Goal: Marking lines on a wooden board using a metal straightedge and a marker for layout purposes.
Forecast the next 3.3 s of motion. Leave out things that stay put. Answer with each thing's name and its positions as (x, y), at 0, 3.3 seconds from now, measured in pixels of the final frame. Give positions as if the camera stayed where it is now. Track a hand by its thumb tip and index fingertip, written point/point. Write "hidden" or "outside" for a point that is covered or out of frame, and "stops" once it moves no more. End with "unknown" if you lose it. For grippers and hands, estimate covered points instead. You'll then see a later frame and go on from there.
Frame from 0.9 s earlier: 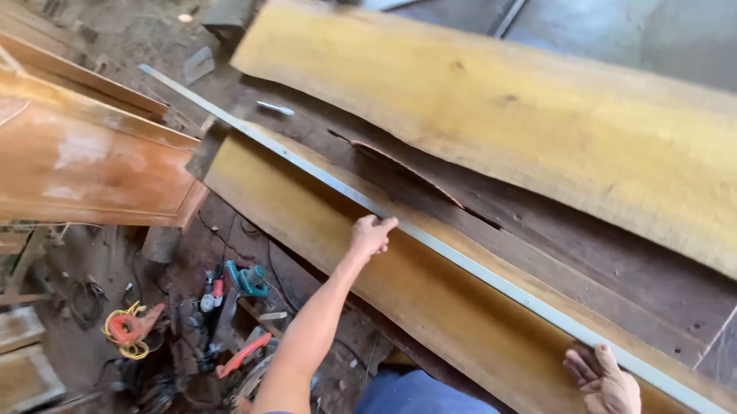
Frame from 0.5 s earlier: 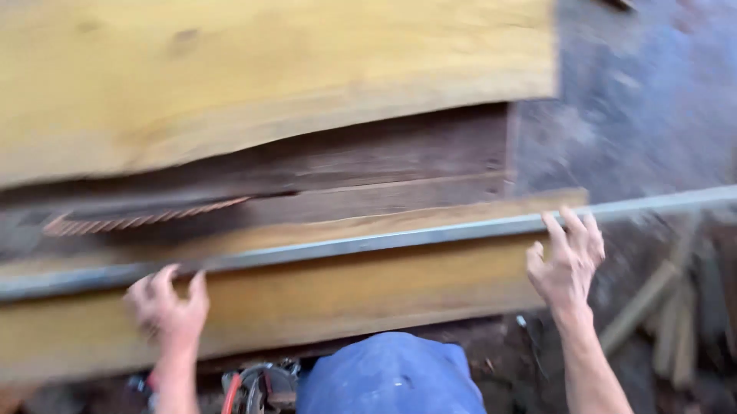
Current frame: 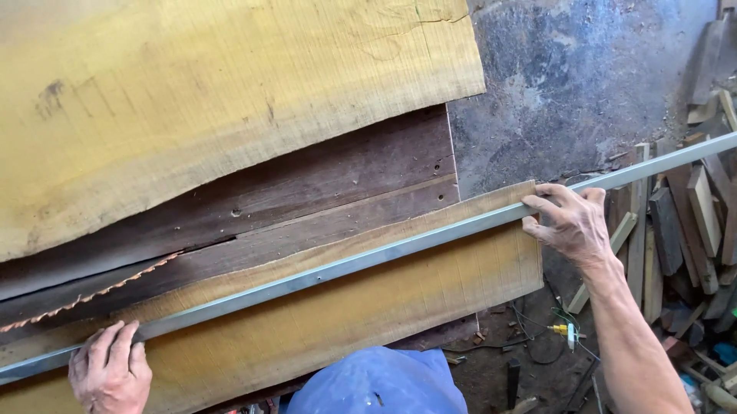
long metal straightedge: (259, 294) (231, 294)
right hand: (529, 217)/(525, 200) (532, 205)/(532, 185)

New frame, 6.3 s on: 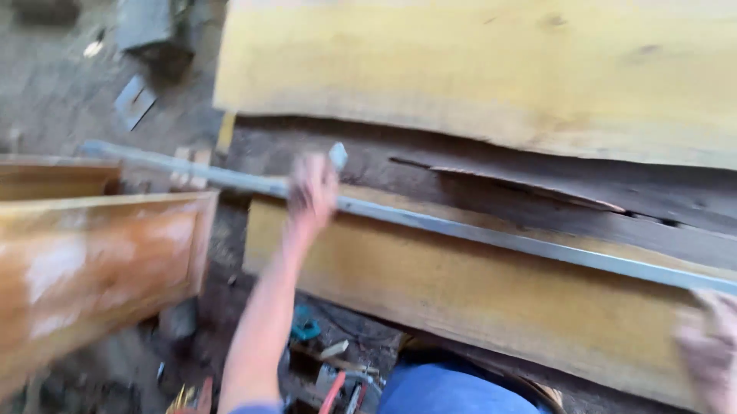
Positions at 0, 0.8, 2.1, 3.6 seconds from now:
long metal straightedge: (541, 248) (650, 279) (720, 272) (626, 257)
white marker with green end: (336, 159) (644, 399) outside (612, 238)
small marker cap: (337, 151) (655, 400) hidden hidden
left hand: (331, 181)/(330, 183) (653, 397)/(625, 413) outside (598, 237)/(597, 245)
right hand: (684, 298)/(663, 289) (689, 345)/(689, 378) outside (668, 287)/(688, 284)

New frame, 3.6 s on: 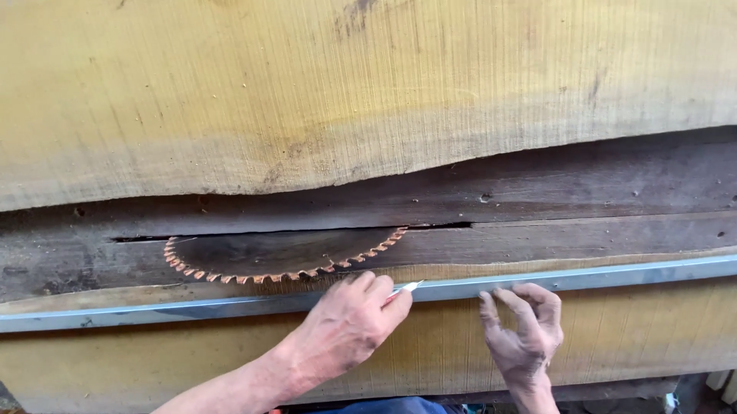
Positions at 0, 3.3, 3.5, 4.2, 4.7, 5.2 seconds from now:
long metal straightedge: (432, 291) (387, 276) (378, 297) (434, 400) (437, 370) (430, 368)
white marker with green end: (402, 291) outside (232, 324) outside (212, 403) (227, 408)
left hand: (384, 298)/(387, 306) outside (241, 337)/(251, 325) outside/(222, 404) (222, 395)/(218, 381) (232, 400)/(231, 391)
right hand: (487, 294)/(501, 292) (516, 293)/(522, 262) (538, 286)/(543, 258) (569, 382)/(576, 373) (546, 382)/(555, 382) (528, 377)/(544, 370)

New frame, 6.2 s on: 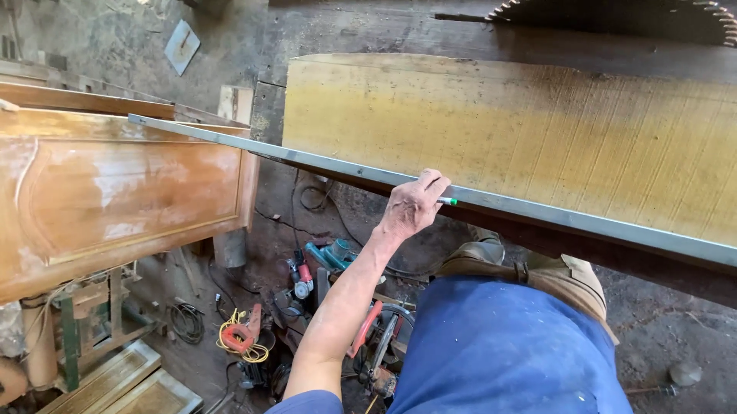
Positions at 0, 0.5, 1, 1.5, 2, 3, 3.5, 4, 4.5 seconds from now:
long metal straightedge: (599, 227) (625, 232) (642, 237) (601, 225) (633, 230) (630, 233) (615, 231) (602, 229) (644, 232)
white marker with green end: (444, 201) (443, 196) (432, 194) (426, 191) (424, 186) (429, 193) (439, 198) (437, 199) (451, 187)
left hand: (445, 195)/(447, 184) (450, 196)/(452, 186) (441, 198)/(442, 183) (435, 197)/(439, 180) (432, 191)/(438, 176) (440, 195)/(444, 181) (448, 195)/(450, 185) (439, 196)/(447, 184) (462, 187)/(466, 176)

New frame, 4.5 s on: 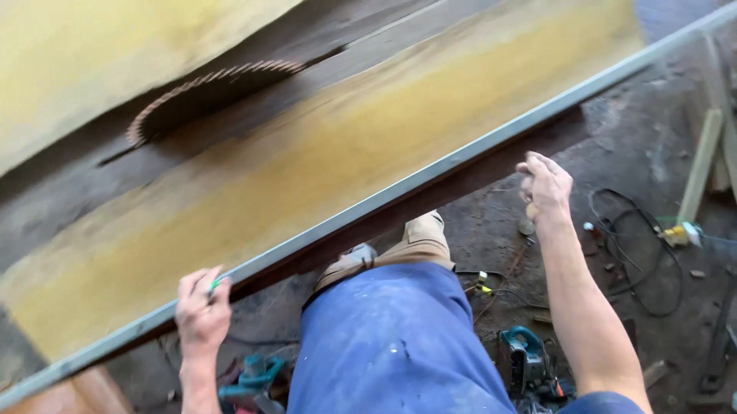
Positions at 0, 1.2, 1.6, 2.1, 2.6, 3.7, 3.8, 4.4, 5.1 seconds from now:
long metal straightedge: (368, 205) (421, 183) (406, 194) (378, 213) (361, 222) (429, 173) (431, 174) (416, 180) (363, 200)
white marker with green end: (213, 289) (658, 72) (615, 95) (539, 137) (457, 182) (267, 289) (270, 287) (326, 249) (120, 359)
left hand: (223, 280)/(219, 269) (659, 74)/(668, 67) (621, 96)/(624, 88) (540, 139)/(550, 123) (468, 178)/(463, 169) (268, 277)/(266, 276) (270, 274)/(267, 275) (329, 238)/(333, 245) (116, 358)/(126, 347)
right hand: (529, 155)/(527, 155) (641, 54)/(628, 78) (658, 44)/(652, 66) (671, 39)/(685, 46) (494, 138)/(499, 128) (385, 192)/(386, 179) (380, 196)/(382, 182) (333, 212)/(341, 199) (262, 257)/(276, 239)

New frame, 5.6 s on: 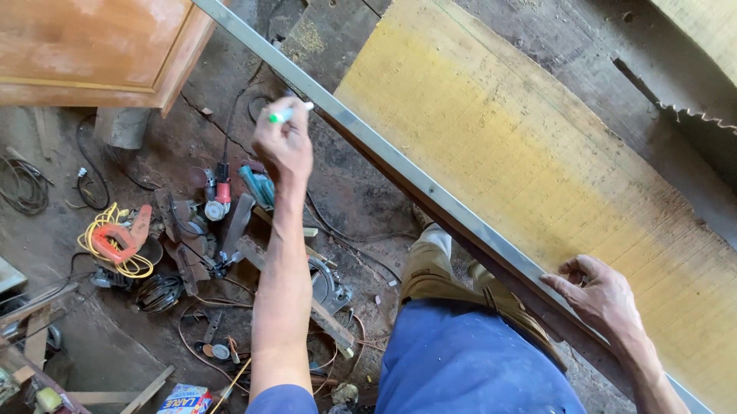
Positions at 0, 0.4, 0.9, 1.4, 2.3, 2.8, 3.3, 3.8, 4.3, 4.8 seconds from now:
long metal straightedge: (587, 313) (590, 314) (580, 312) (592, 315) (592, 315) (592, 315) (592, 315) (545, 311) (519, 331) (549, 321)
white marker with green end: (290, 113) (440, 231) (382, 184) (540, 383) outside outside outside (651, 345) (633, 371) (675, 374)
small marker cap: hidden hidden hidden (607, 340) outside hidden hidden hidden hidden hidden
left hand: (292, 104)/(299, 104) (441, 234)/(438, 258) (391, 175)/(391, 183) (552, 394)/(554, 374) outside outside outside (527, 280)/(516, 255) (509, 320)/(527, 284) (529, 304)/(542, 283)
right hand: (544, 279)/(560, 279) (541, 276)/(558, 279) (543, 274)/(557, 276) (616, 342)/(625, 328) outside outside outside (627, 375)/(647, 364) (616, 395)/(628, 388) (651, 396)/(661, 389)

